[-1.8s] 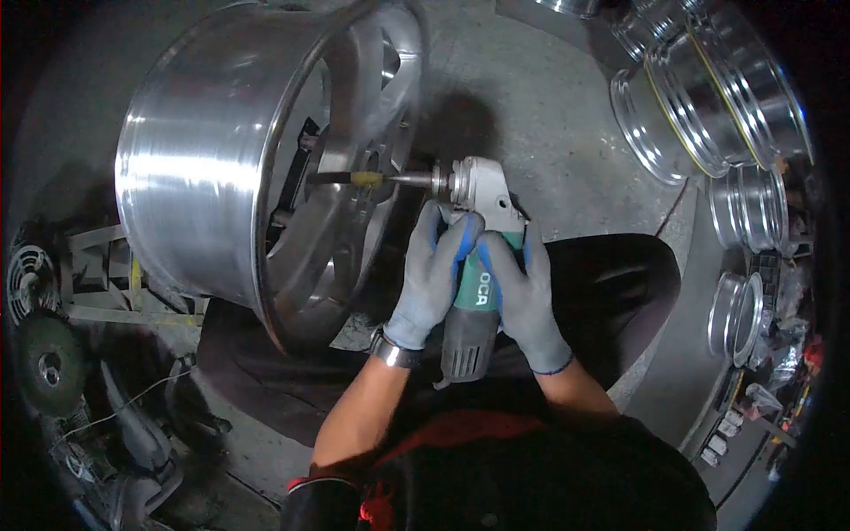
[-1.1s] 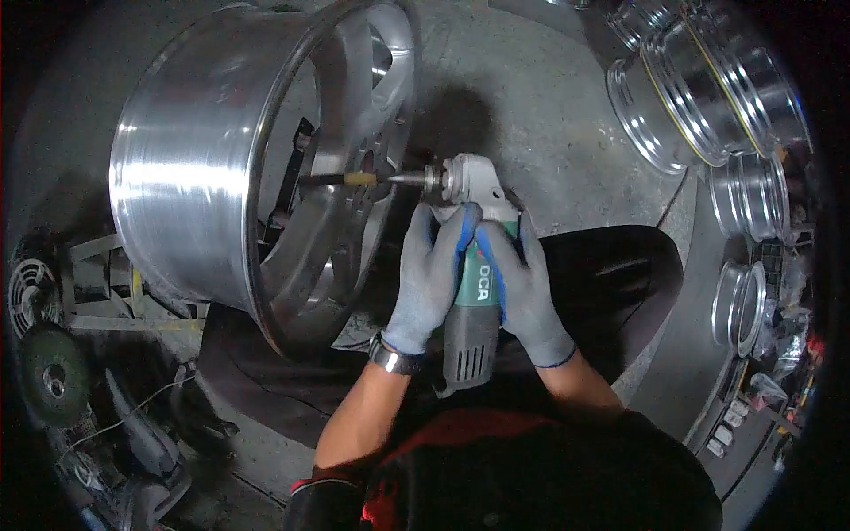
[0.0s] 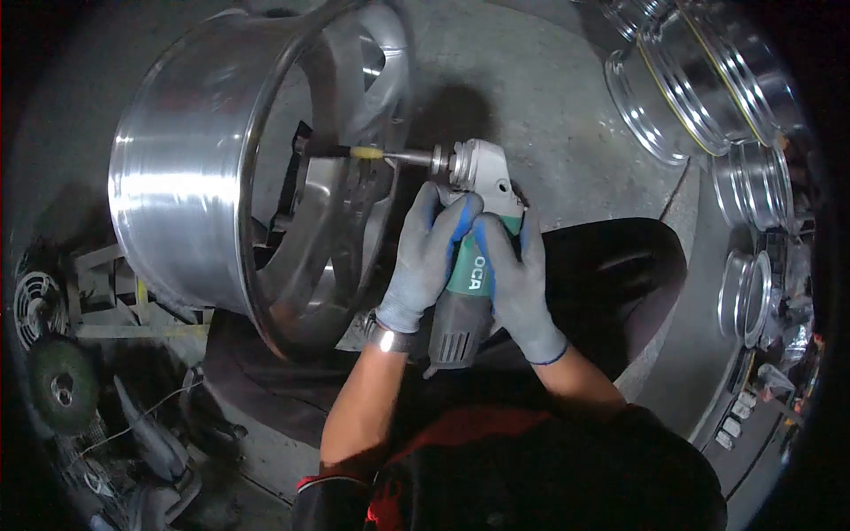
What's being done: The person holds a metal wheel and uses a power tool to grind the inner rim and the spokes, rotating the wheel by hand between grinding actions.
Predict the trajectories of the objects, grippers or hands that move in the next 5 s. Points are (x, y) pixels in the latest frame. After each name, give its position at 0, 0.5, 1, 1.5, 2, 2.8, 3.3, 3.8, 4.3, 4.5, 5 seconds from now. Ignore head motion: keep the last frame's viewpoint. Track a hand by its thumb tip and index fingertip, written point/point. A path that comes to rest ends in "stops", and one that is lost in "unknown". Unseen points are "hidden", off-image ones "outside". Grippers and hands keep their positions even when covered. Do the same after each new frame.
green and grey angle grinder: (475, 252) (472, 271) (475, 273) (482, 265) (489, 266) (489, 259) (489, 275) (485, 265) (481, 272) (478, 276) (479, 269)
left hand: (469, 201)/(466, 196) (457, 218)/(454, 218) (468, 225)/(461, 223) (469, 213)/(465, 216) (474, 219)/(470, 216) (478, 205)/(469, 213) (479, 230)/(469, 233) (476, 211)/(465, 222) (471, 220)/(469, 222) (469, 221)/(465, 226) (477, 217)/(465, 223)
right hand: (477, 223)/(498, 182) (470, 246)/(478, 209) (480, 242)/(482, 210) (477, 248)/(484, 206) (495, 229)/(498, 192) (498, 223)/(506, 180) (497, 246)/(507, 197) (494, 231)/(502, 191) (501, 235)/(491, 212) (464, 281)/(488, 223) (472, 260)/(498, 211)

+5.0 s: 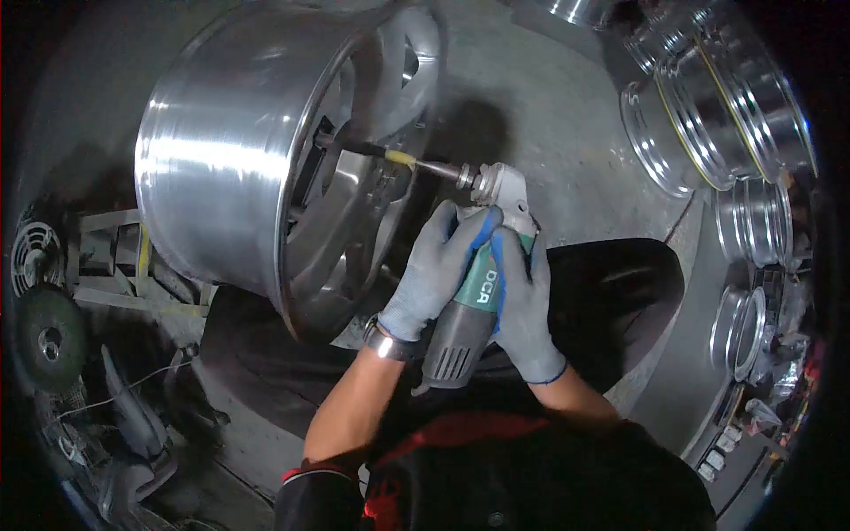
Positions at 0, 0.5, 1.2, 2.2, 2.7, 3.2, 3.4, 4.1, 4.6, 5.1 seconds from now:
green and grey angle grinder: (485, 268) (488, 253) (494, 271) (529, 272) (527, 277) (489, 298) (490, 283) (474, 303) stops
large spoked silver alloy wheel: (284, 162) (284, 162) (284, 162) (284, 162) (286, 165) (286, 160) (285, 177) (282, 175) (284, 170) (277, 184)
left hand: (488, 218)/(476, 224) (492, 198)/(482, 209) (484, 209)/(478, 224) (104, 312)/(84, 270) (150, 124)/(153, 139) (145, 144)/(148, 157) (147, 154)/(151, 165) (148, 168)/(141, 176) (153, 182)/(153, 185) (144, 173)/(154, 178)
right hand: (479, 259)/(507, 216) (488, 237)/(507, 197) (508, 226)/(501, 208) (581, 225)/(513, 214) (575, 235)/(515, 223) (516, 255)/(470, 251) (519, 234)/(472, 235) (495, 255)/(463, 248) (484, 258)/(460, 251) (490, 253)/(462, 251)

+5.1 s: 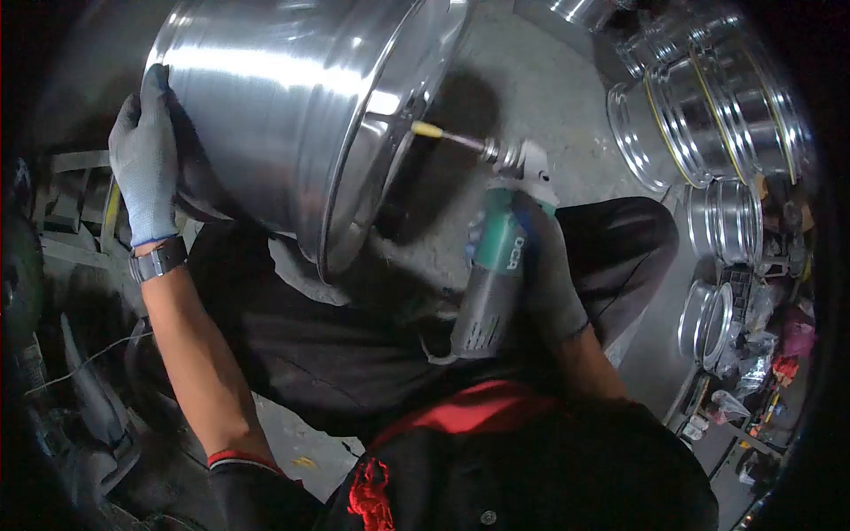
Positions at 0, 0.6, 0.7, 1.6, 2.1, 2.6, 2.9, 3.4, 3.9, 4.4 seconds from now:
green and grey angle grinder: (502, 244) (506, 234) (504, 242) (501, 237) (502, 232) (503, 238) (504, 238) (506, 227) (503, 234) (502, 234)
left hand: (154, 70)/(155, 90) (157, 60)/(155, 80) (157, 61)/(159, 79) (155, 68)/(150, 86) (150, 80)/(144, 100) stops

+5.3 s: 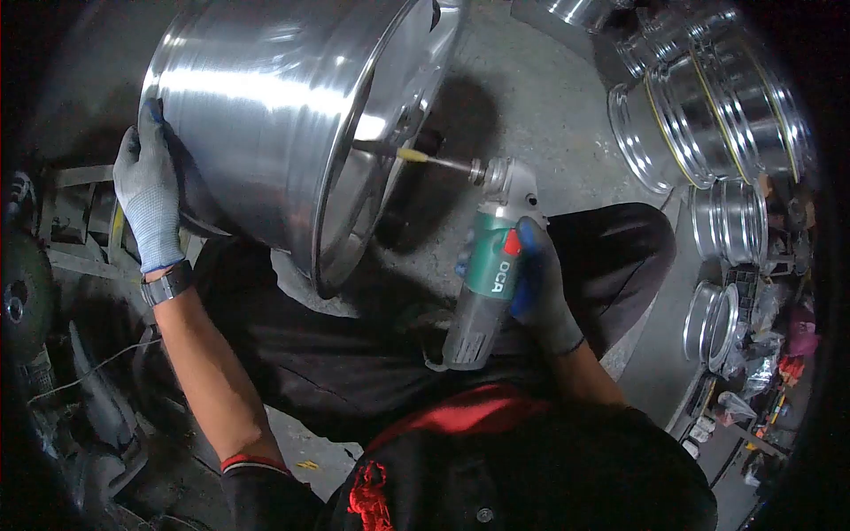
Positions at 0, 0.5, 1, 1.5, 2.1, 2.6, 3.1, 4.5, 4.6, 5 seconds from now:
left hand: (149, 111)/(136, 123) (147, 117)/(148, 131) (153, 121)/(158, 131) (157, 118)/(159, 131) (154, 119)/(156, 131) (148, 129)/(156, 145) (151, 133)/(156, 142) (145, 135)/(154, 150) (147, 128)/(155, 144) (143, 123)/(157, 138)

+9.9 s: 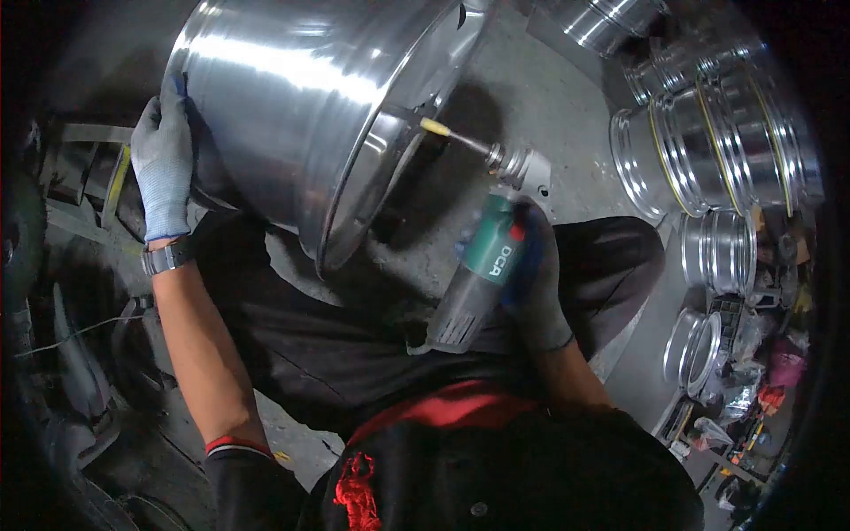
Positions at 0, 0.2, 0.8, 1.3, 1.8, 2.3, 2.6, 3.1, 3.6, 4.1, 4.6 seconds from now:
green and grey angle grinder: (494, 246) (487, 260) (487, 258) (482, 268) (482, 267) (481, 275) (482, 271) (483, 265) (505, 241) (505, 235) (517, 222)
large spoked silver alloy wheel: (315, 105) (320, 97) (321, 93) (328, 88) (320, 86) (318, 91) (319, 92) (319, 93) (320, 93) (319, 105) (328, 99)
left hand: (175, 83)/(176, 94) (180, 73)/(174, 83) (178, 82)/(180, 93) (190, 80)/(192, 98) (179, 82)/(184, 102) (176, 86)/(181, 102) (179, 85)/(185, 97) (180, 81)/(185, 97) (174, 74)/(178, 93) (181, 54)/(175, 78) (196, 25)/(173, 46)
right hand: (539, 202)/(494, 194) (531, 215)/(480, 211) (526, 215)/(477, 213) (513, 221)/(475, 216) (513, 222)/(473, 220) (512, 226)/(472, 223) (512, 221)/(469, 222) (514, 217)/(471, 217) (543, 194)/(499, 185) (548, 188)/(500, 181) (559, 173)/(510, 168)

